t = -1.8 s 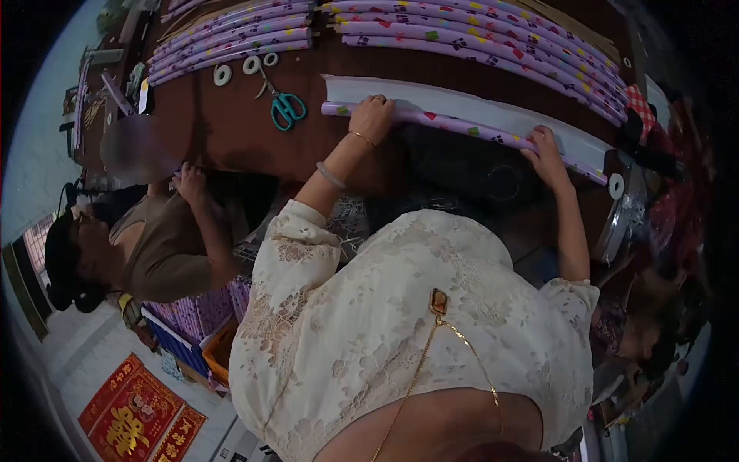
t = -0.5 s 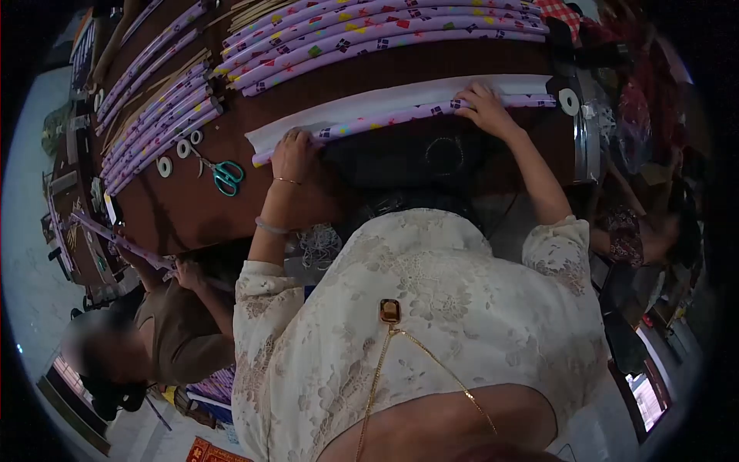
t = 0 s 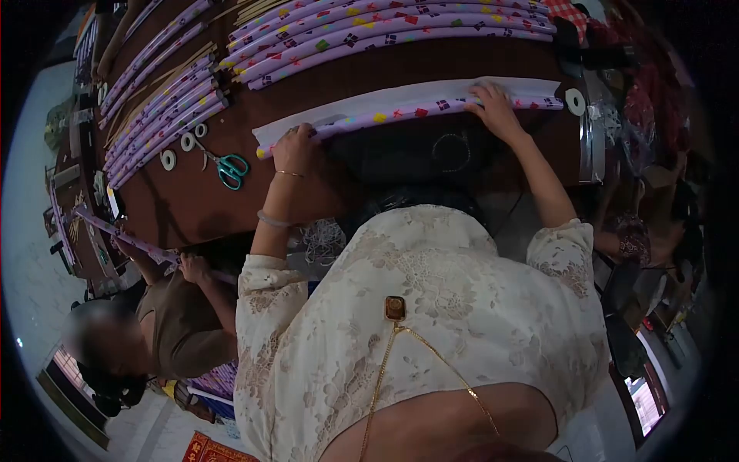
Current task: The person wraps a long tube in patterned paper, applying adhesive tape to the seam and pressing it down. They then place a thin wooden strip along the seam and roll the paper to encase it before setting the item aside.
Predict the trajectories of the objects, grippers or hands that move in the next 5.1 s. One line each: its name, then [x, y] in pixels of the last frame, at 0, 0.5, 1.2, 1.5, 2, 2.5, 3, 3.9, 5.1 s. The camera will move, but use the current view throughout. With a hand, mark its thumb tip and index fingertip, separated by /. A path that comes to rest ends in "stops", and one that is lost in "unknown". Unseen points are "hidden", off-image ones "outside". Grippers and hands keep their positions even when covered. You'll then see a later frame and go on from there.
purple patterned paper tube: [400, 113] [400, 107] [384, 113] [363, 116] [349, 121] [363, 115] [363, 117] [361, 119] [430, 100]
right hand: [468, 107]/[471, 92] [470, 106]/[471, 93] [452, 97]/[454, 86] [277, 118]/[276, 111] [271, 129]/[272, 122] [253, 110]/[255, 106] [269, 129]/[267, 126] [258, 113]/[259, 116] [543, 85]/[539, 79]

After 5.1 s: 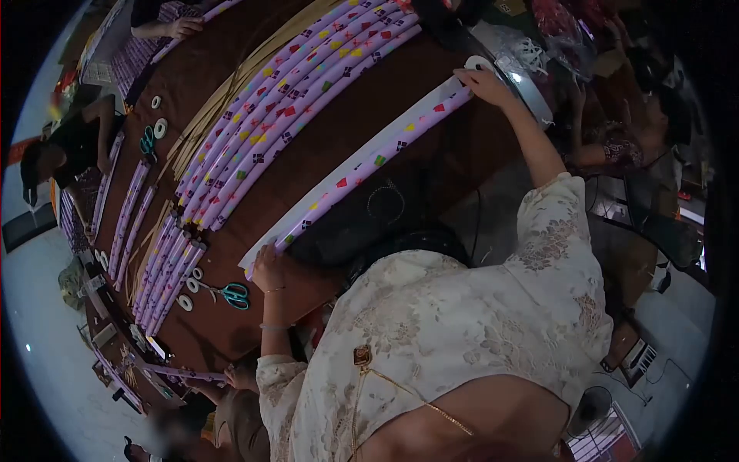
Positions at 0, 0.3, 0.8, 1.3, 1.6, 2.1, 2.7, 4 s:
purple patterned paper tube: [360, 170] [359, 170] [341, 185] [323, 204] [311, 220] [316, 215] [302, 226] [299, 236]
white tape roll: [477, 65] [482, 70] [452, 79] [280, 233] [275, 244] [271, 248] [266, 248] [258, 254]
left hand: [280, 255]/[272, 243] [278, 254]/[271, 243] [277, 253]/[271, 244] [280, 254]/[270, 245] [275, 247]/[264, 238] [295, 218]/[294, 216] [249, 259]/[248, 261] [248, 267]/[249, 270]
right hand: [461, 78]/[455, 72] [485, 80]/[484, 66] [469, 72]/[458, 69] [309, 202]/[311, 204] [312, 206]/[314, 206] [313, 207]/[316, 207] [299, 220]/[303, 211] [298, 229]/[302, 218]

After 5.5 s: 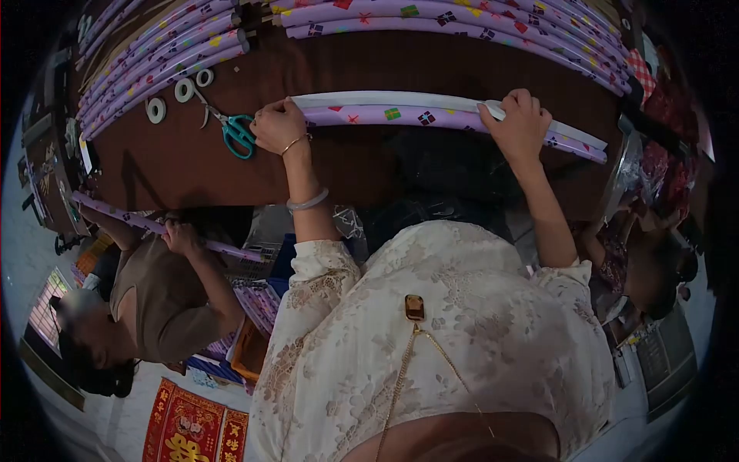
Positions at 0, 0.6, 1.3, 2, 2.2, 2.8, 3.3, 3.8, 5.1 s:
purple patterned paper tube: [436, 118] [440, 119] [439, 117] [436, 115] [437, 112] [445, 109] [447, 113] [452, 112] [469, 121]
white tape roll: [495, 111] [492, 107] [485, 105] [476, 102] [472, 100] [467, 98] [468, 98] [466, 98] [601, 151]
left hand: [288, 101]/[284, 105] [290, 101]/[285, 105] [291, 100]/[286, 104] [293, 98]/[276, 101] [287, 100]/[262, 102] [419, 86]/[407, 77] [322, 96]/[294, 85] [411, 77]/[405, 70] [443, 95]/[437, 87]
right hand: [486, 108]/[504, 105] [485, 108]/[503, 104] [484, 107]/[497, 99] [480, 103]/[491, 96] [476, 102]/[487, 95] [473, 99]/[481, 91] [477, 100]/[484, 93] [475, 100]/[483, 93] [591, 147]/[598, 148]

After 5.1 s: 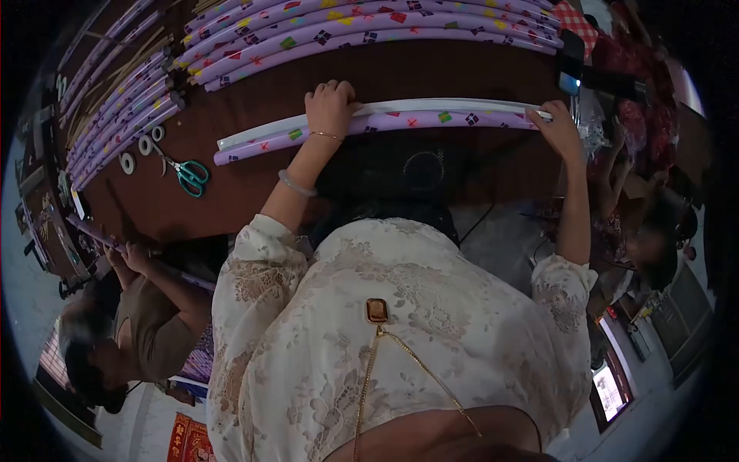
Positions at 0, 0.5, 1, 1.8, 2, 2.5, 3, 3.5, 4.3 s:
purple patterned paper tube: [387, 121] [394, 124] [398, 124] [406, 126] [409, 127] [437, 128] [442, 128] [446, 126] [449, 126]
white tape roll: [542, 114] [536, 111] [535, 112] [532, 111] [533, 113] [534, 113] [545, 116] [570, 125] [568, 122]
left hand: [356, 103]/[348, 97] [361, 107]/[377, 89] [368, 101]/[404, 103] [373, 107]/[404, 107] [376, 108]/[405, 106] [471, 113]/[485, 112] [492, 109]/[510, 110] [490, 112]/[507, 111] [491, 113]/[513, 111]
right hand: [528, 113]/[540, 112] [524, 114]/[541, 109] [526, 114]/[543, 111] [527, 114]/[544, 110] [528, 115]/[544, 112] [529, 115]/[545, 113] [536, 121]/[551, 118] [562, 120]/[576, 122] [561, 117]/[577, 123]

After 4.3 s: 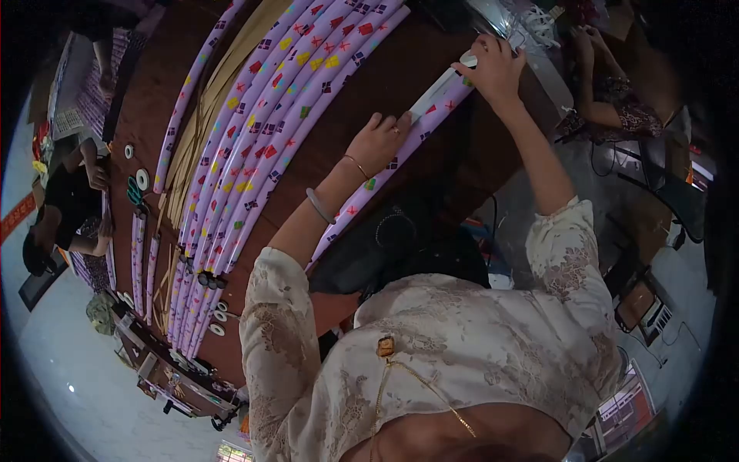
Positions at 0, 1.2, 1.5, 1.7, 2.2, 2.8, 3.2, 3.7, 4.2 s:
purple patterned paper tube: [372, 182] [404, 152] [405, 151] [401, 156] [404, 151] [406, 152] [401, 147] [388, 166] [343, 197]
white tape roll: [469, 59] [473, 60] [474, 62] [478, 60] [473, 47] [482, 51] [488, 54] [524, 89] [523, 108]
left hand: [394, 138]/[408, 116] [440, 75]/[432, 70] [444, 75]/[438, 73] [446, 76]/[440, 72] [446, 75]/[442, 75] [448, 75]/[446, 74] [445, 76]/[443, 75] [429, 84]/[426, 57] [272, 310]/[262, 307]
right hand: [458, 63]/[477, 50] [460, 67]/[477, 57] [462, 73]/[473, 58] [464, 71]/[460, 60] [460, 71]/[459, 68] [465, 71]/[467, 72] [476, 77]/[474, 71] [512, 90]/[538, 71] [496, 97]/[513, 83]

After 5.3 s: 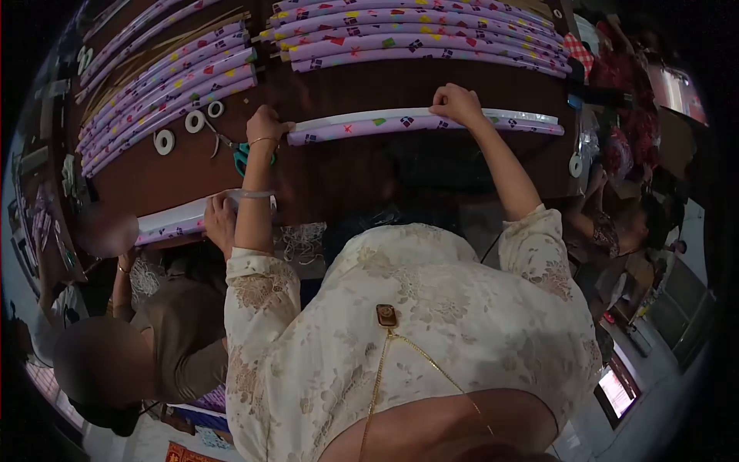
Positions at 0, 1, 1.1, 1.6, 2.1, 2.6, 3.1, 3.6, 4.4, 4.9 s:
left hand: [291, 127]/[273, 119] [286, 125]/[274, 121] [286, 126]/[278, 123] [291, 133]/[287, 124] [294, 131]/[289, 128] [290, 131]/[285, 129] stops
right hand: [431, 113]/[439, 108] [490, 115]/[496, 113] [477, 107]/[477, 98] [470, 116]/[468, 110] [472, 118]/[474, 114] [469, 116]/[473, 113] [470, 114]/[476, 111] [471, 116]/[470, 114] [470, 117]/[472, 110] [468, 115]/[476, 111]

